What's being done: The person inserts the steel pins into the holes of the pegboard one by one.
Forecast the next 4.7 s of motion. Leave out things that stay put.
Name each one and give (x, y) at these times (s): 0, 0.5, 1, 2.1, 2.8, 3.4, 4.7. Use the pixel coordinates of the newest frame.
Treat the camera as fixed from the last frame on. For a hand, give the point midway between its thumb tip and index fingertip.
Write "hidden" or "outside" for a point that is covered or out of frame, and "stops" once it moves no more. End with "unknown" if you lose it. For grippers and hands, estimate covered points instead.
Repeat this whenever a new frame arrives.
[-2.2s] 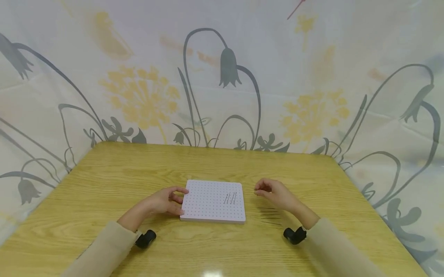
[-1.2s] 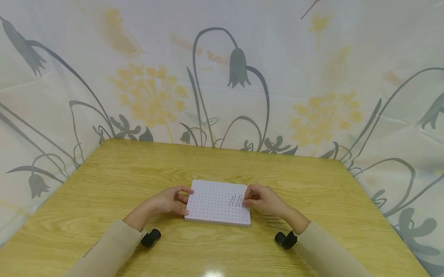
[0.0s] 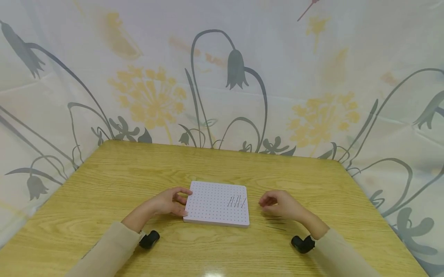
thin steel pin: (271, 211) (271, 211) (271, 211) (268, 199) (258, 200) (249, 203) (245, 204)
right hand: (262, 207) (268, 208) (270, 211) (269, 199) (259, 200) (251, 201) (248, 204)

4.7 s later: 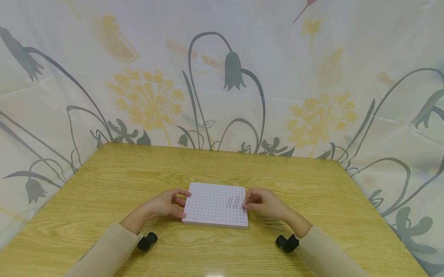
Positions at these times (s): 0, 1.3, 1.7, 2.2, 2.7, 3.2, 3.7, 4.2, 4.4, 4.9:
thin steel pin: (269, 217) (269, 217) (269, 217) (269, 217) (269, 219) (270, 215) (263, 204) (254, 203) (252, 203) (240, 208)
right hand: (246, 205) (260, 208) (266, 209) (271, 216) (270, 218) (269, 215) (263, 205) (255, 203) (252, 204) (243, 207)

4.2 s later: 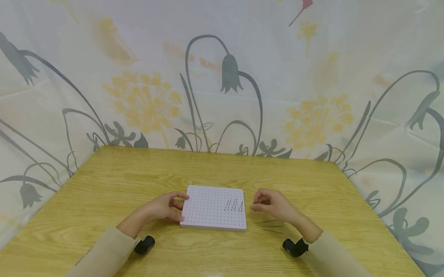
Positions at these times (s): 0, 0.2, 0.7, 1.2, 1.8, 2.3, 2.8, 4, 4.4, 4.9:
thin steel pin: (253, 205) (250, 205) (238, 210) (230, 208) stops
right hand: (254, 205) (251, 206) (242, 209) (232, 208) (230, 209) (229, 209) (236, 210) (264, 211) (269, 215) (269, 220)

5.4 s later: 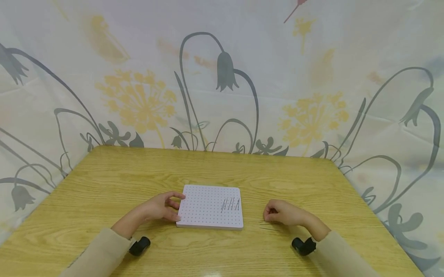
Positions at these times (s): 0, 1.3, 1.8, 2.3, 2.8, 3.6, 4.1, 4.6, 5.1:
thin steel pin: (265, 218) (245, 205) (235, 206) (228, 206) stops
right hand: (266, 216) (247, 205) (237, 205) (231, 204) (229, 206) (228, 208) (231, 207) (240, 208) (250, 210)

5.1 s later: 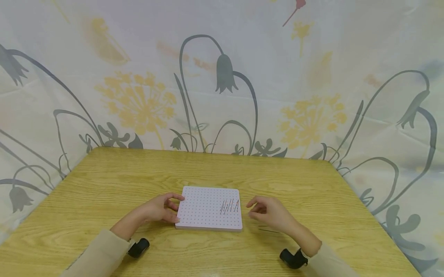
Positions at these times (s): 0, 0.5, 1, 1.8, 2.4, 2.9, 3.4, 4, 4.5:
thin steel pin: (266, 226) (266, 226) (266, 226) (267, 227) (264, 215) (256, 210) (247, 208) (237, 207) (231, 208)
right hand: (249, 211) (259, 214) (266, 222) (269, 226) (266, 216) (257, 211) (248, 207) (239, 207) (233, 205)

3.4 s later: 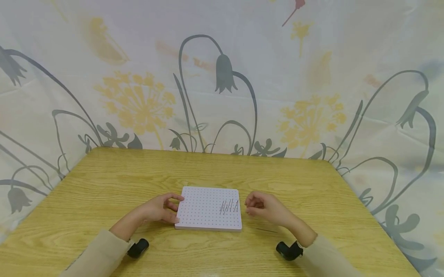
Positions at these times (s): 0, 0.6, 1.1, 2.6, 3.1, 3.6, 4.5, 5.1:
thin steel pin: (247, 209) (237, 207) (230, 208) stops
thin steel pin: (266, 230) (266, 230) (266, 230) (266, 230) (266, 230) (266, 230) (264, 231) (260, 218)
right hand: (247, 208) (238, 207) (233, 205) (249, 213) (257, 217) (263, 223) (264, 229) (261, 218)

